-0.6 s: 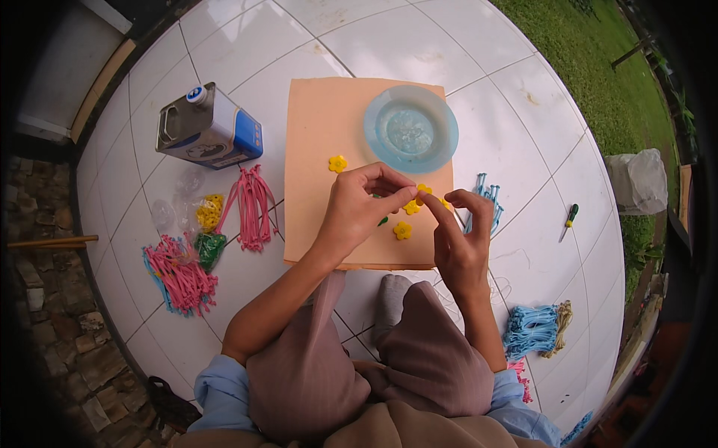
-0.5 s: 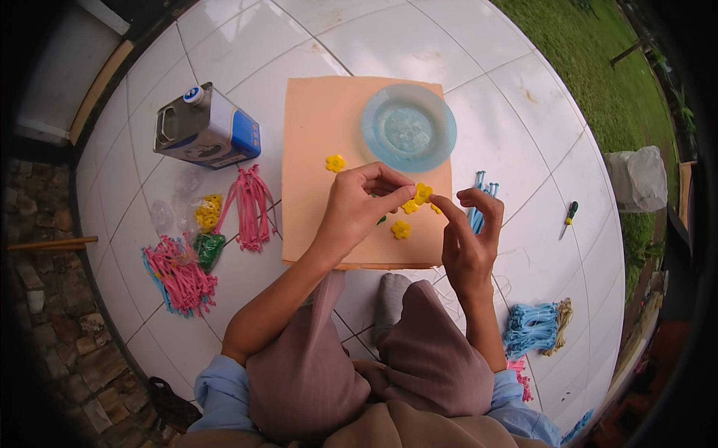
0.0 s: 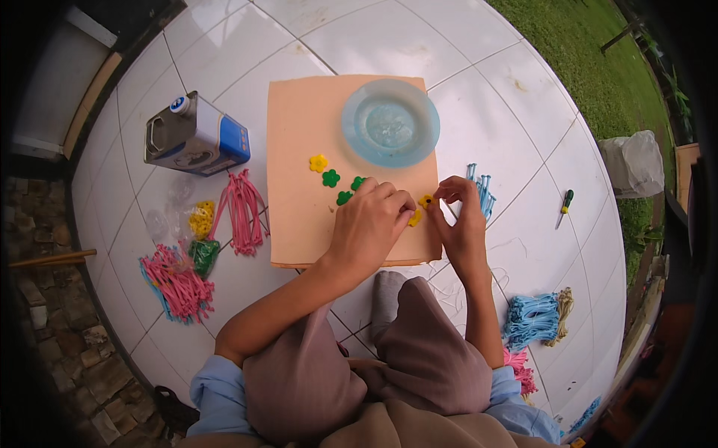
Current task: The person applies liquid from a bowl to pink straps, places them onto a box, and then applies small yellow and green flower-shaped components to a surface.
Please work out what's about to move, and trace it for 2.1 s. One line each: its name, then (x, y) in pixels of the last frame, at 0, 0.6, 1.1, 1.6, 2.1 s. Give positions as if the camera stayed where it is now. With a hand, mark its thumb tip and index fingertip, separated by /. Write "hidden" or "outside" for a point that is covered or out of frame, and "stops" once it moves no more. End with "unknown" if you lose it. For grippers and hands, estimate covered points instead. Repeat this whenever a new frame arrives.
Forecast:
small yellow plastic flower: (425, 203) (420, 190) (407, 189) (313, 198) (313, 198)
left hand: (410, 210)/(407, 206) (409, 191)/(405, 194) (395, 189)/(393, 191) (300, 190)/(292, 190) (165, 177)/(175, 183)
right hand: (437, 203)/(443, 184) (445, 217)/(429, 190) (460, 207)/(454, 188) (418, 208)/(416, 184) (173, 181)/(173, 161)

